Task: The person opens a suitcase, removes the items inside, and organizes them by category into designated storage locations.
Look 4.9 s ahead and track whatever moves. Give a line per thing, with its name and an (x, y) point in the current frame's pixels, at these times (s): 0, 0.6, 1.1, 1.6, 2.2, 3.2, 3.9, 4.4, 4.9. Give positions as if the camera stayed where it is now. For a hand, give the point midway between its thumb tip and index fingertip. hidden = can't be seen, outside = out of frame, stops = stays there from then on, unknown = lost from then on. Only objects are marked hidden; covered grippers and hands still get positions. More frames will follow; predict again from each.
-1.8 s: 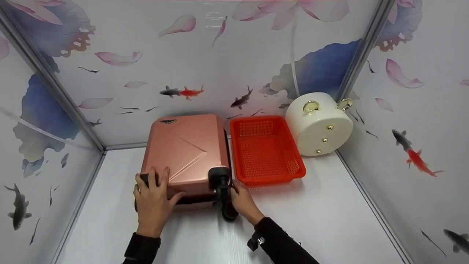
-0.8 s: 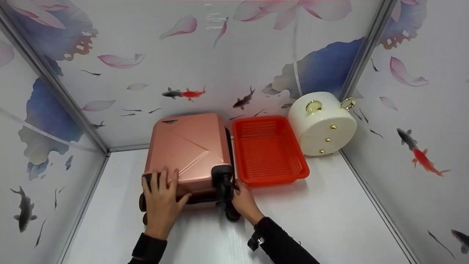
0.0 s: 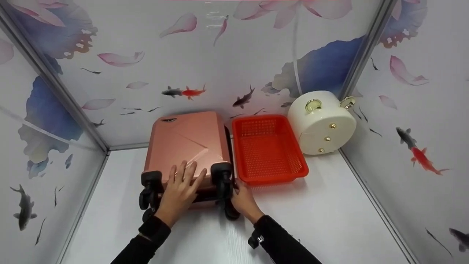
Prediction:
pink hard-shell suitcase: (189, 159) (181, 153) (160, 153) (144, 160) (146, 171) (148, 172) (148, 174) (147, 180) (147, 181)
red plastic basket: (268, 149) (268, 149) (268, 149) (268, 149) (268, 149) (268, 149) (269, 154) (272, 164) (273, 167)
left hand: (205, 181) (171, 165) (125, 168) (90, 186) (99, 205) (138, 199) (189, 205) (186, 216) (188, 217)
right hand: (233, 183) (235, 183) (235, 183) (235, 183) (237, 183) (242, 193) (261, 187) (263, 200) (263, 203)

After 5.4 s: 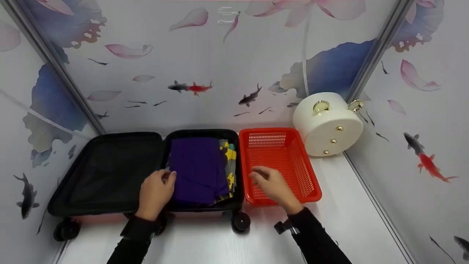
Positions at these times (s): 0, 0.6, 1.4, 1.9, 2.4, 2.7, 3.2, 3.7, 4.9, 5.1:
folded purple cloth: (197, 170) (198, 170) (204, 168) (225, 162) (267, 152) (272, 160) (271, 169) (271, 173) stops
yellow and grey camouflage cloth: (229, 166) (229, 166) (229, 166) (229, 166) (229, 166) (229, 166) (229, 166) (204, 171) (201, 169) (204, 167)
left hand: (178, 174) (181, 170) (189, 155) (216, 146) (252, 148) (262, 158) (259, 165) (198, 151) (177, 157) (182, 151)
right hand: (254, 171) (226, 163) (225, 165) (239, 155) (282, 146) (288, 151) (286, 155) (238, 159) (227, 166) (228, 165)

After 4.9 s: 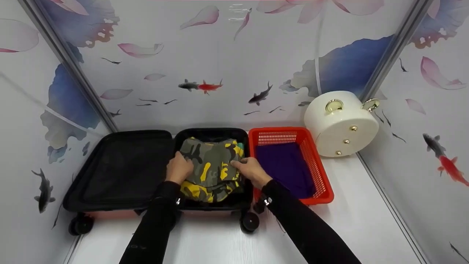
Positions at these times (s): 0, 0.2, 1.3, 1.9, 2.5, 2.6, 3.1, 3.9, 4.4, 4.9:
yellow and grey camouflage cloth: (211, 169) (214, 167) (270, 151) (281, 163) (285, 166) stops
green and white tie-dye cloth: hidden hidden (209, 169) (209, 169) (209, 169) (209, 169) (209, 170) (209, 172) (208, 174) (218, 155)
left hand: (187, 155) (192, 150) (255, 146) (269, 160) (228, 148) (213, 148) (193, 160) (188, 164) (188, 161) (206, 147)
right hand: (237, 165) (238, 165) (296, 142) (308, 156) (291, 147) (280, 148) (237, 164) (235, 167) (233, 170) (248, 150)

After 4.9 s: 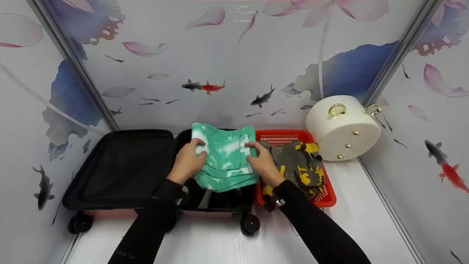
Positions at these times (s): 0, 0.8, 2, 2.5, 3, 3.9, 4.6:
red plastic basket: (292, 169) (292, 169) (292, 169) (291, 168) (291, 169) (285, 149) (284, 146)
green and white tie-dye cloth: (224, 156) (287, 152) (294, 163) stops
left hand: (209, 148) (266, 155) (245, 163) (221, 204) (223, 212) stops
right hand: (250, 152) (310, 145) (293, 164) (287, 201) (284, 205) (280, 181) (278, 175)

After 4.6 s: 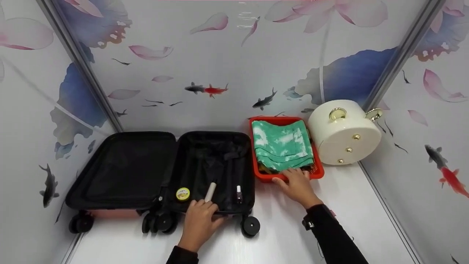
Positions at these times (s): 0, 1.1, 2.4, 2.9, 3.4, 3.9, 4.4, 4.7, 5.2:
round cream drawer organizer with gold ears: (344, 133) (341, 133) (345, 140) (350, 150) (361, 165) (364, 183) (359, 199) (354, 207) (343, 208)
right hand: (279, 178) (340, 110) (342, 122) (347, 134) (352, 146) (354, 155) (350, 162) (345, 164) (331, 162)

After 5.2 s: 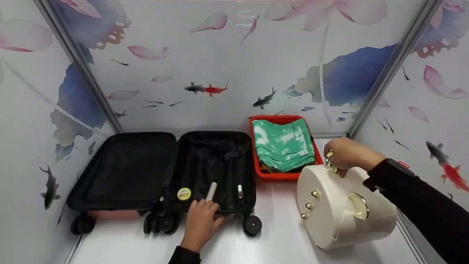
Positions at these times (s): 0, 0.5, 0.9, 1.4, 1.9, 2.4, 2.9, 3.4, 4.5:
round cream drawer organizer with gold ears: (345, 206) (332, 206) (333, 207) (332, 208) (333, 208) (332, 207) stops
left hand: (226, 214) (226, 214) (231, 211) (283, 207) (303, 195) (288, 195) (279, 196) (253, 180) (218, 192)
right hand: (332, 160) (318, 159) (314, 160) (316, 164) stops

